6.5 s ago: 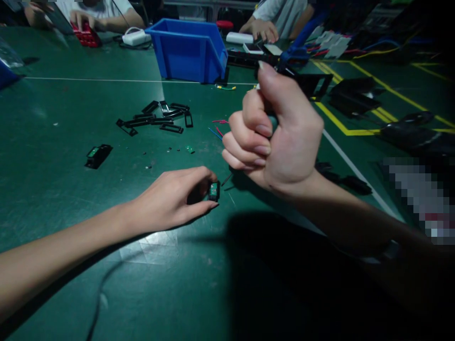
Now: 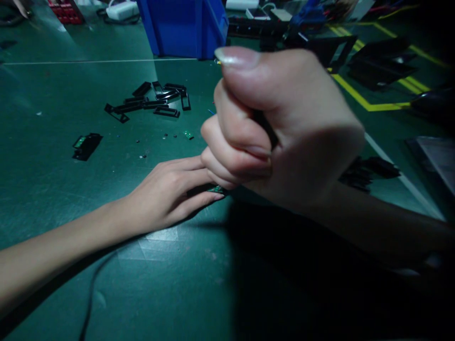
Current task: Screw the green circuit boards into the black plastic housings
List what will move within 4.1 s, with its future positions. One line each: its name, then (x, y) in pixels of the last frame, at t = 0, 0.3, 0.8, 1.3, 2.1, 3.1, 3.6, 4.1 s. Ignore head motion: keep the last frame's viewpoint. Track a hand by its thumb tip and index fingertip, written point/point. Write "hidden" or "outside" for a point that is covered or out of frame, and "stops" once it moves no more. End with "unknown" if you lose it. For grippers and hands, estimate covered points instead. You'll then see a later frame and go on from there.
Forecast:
dark green-handled screwdriver: (256, 137) (263, 146) (267, 126) (276, 128) hidden hidden hidden hidden
black housing with green circuit board: (218, 190) (217, 190) (217, 190) (216, 188) (199, 152) (194, 148) (195, 144) (191, 143)
left hand: (219, 201)/(228, 199) (219, 201)/(226, 199) (218, 202)/(228, 183) (217, 196)/(218, 187) (201, 158)/(196, 148) (183, 127)/(193, 163) (186, 134)/(191, 153) (197, 145)/(198, 153)

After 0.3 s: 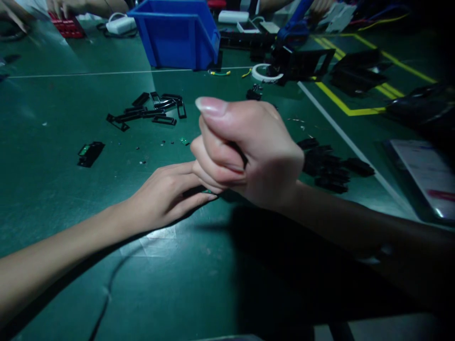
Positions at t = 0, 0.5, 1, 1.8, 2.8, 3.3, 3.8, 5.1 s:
dark green-handled screwdriver: (235, 156) (239, 141) (249, 140) hidden hidden hidden hidden hidden
black housing with green circuit board: (211, 191) (211, 191) (210, 190) (194, 158) (189, 155) (190, 152) (186, 150) (194, 144)
left hand: (212, 201)/(219, 199) (211, 202)/(220, 185) (210, 197)/(212, 189) (194, 164)/(191, 155) (179, 137)/(188, 168) (181, 143)/(187, 159) (191, 152)/(193, 159) (158, 139)/(170, 127)
right hand: (187, 105)/(252, 162) (205, 76)/(255, 148) (250, 22)/(263, 133) (202, 148)/(192, 147) (196, 149)/(196, 150) (194, 152)/(196, 153) (194, 158)/(188, 147) (197, 150)/(196, 144)

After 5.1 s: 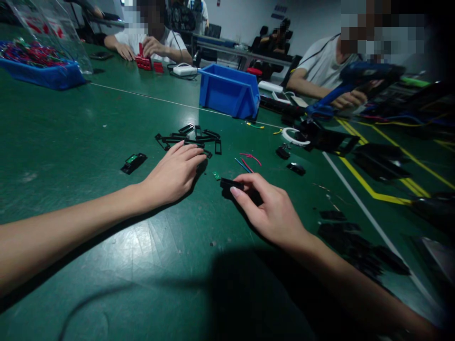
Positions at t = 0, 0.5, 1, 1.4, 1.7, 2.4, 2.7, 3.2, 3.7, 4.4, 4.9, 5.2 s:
black housing with green circuit board: (232, 185) (231, 185) (230, 185) (230, 186) (231, 185) (236, 196) (227, 200) (237, 189) (234, 190) (234, 189) stops
black rectangular plastic frame: (203, 152) (202, 152) (203, 156) (198, 149) (203, 153) (203, 128) (230, 152) (244, 185) (239, 190) stops
left hand: (197, 167)/(208, 160) (200, 167)/(205, 163) (204, 171)/(207, 163) (205, 174)/(207, 165) (206, 173)/(205, 164) (187, 144)/(205, 140) (203, 174)/(226, 167) (215, 206)/(236, 202) (212, 205)/(226, 204) (211, 203)/(223, 203) stops
right hand: (234, 191)/(234, 185) (233, 193)/(233, 186) (233, 194)/(232, 187) (233, 195)/(232, 187) (233, 195)/(232, 187) (234, 200)/(236, 191) (231, 192)/(223, 192) (243, 180)/(236, 184) (239, 183)/(235, 189) (240, 183)/(240, 192) stops

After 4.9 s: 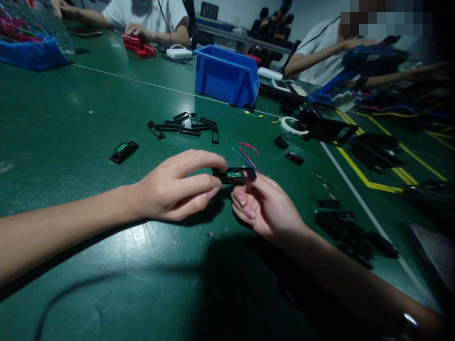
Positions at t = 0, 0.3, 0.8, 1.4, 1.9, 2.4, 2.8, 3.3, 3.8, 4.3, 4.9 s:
black housing with green circuit board: (233, 176) (233, 175) (234, 177) (231, 178) (217, 184) (218, 179) (209, 183) (210, 183) hidden hidden hidden
black rectangular plastic frame: (235, 175) (236, 175) (236, 175) (233, 177) (232, 188) (229, 175) (227, 180) (224, 182) (219, 197) stops
left hand: (211, 193)/(219, 189) (211, 192)/(219, 189) (211, 193)/(220, 191) (213, 194)/(224, 184) (219, 198)/(231, 183) (214, 187)/(229, 171) (214, 192)/(218, 186) (218, 198)/(223, 180) (219, 196)/(216, 198) (214, 197)/(211, 202) (211, 198)/(210, 204)
right hand: (239, 170)/(239, 181) (239, 171)/(238, 182) (243, 166)/(237, 181) (245, 170)/(232, 177) (235, 175)/(230, 181) (238, 173)/(229, 167) (240, 172)/(232, 172) (236, 176)/(230, 175) (226, 184)/(221, 189) (220, 191)/(217, 192) (220, 190)/(219, 193)

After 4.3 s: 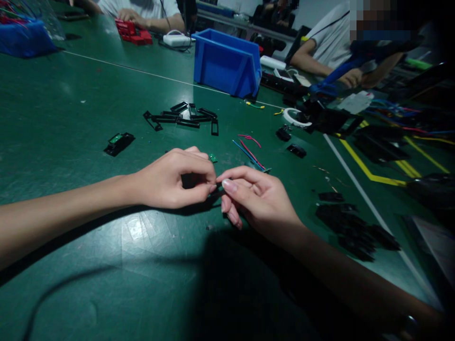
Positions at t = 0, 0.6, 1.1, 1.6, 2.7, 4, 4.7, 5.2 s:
black rectangular plastic frame: (217, 190) (216, 191) (215, 193) (214, 194) stops
left hand: (212, 189)/(210, 195) (210, 190)/(209, 197) (209, 191)/(207, 197) (210, 192)/(205, 199) (213, 193)/(206, 198) (216, 167)/(201, 180) (216, 167)/(213, 169) (209, 123)/(200, 153)
right hand: (219, 183)/(216, 184) (219, 182)/(218, 185) (217, 184)/(216, 187) (215, 185)/(215, 188) (214, 184)/(215, 188) (221, 179)/(218, 185) (223, 178)/(218, 184) (225, 174)/(218, 187)

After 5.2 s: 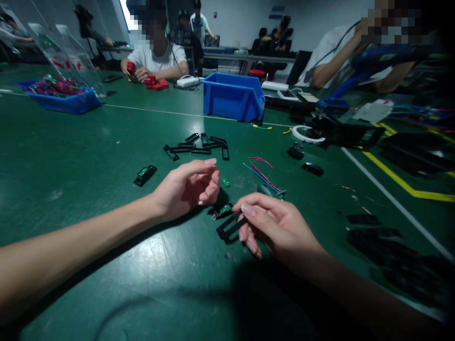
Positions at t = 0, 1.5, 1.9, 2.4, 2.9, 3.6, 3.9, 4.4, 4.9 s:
black rectangular plastic frame: (231, 226) (273, 248) (273, 245) (275, 243) (276, 247) (276, 247) (284, 244) stops
left hand: (221, 161)/(215, 185) (226, 180)/(239, 249) (229, 177)/(252, 243) (227, 179)/(258, 243) (218, 165)/(194, 247) (223, 172)/(178, 247) (239, 191)/(223, 246) (246, 198)/(238, 243) (249, 201)/(238, 244)
right hand: (239, 205)/(234, 214) (242, 211)/(243, 223) (243, 212)/(251, 229) (240, 201)/(239, 207) (236, 207)/(228, 202) (236, 207)/(234, 215) (244, 204)/(240, 208) stops

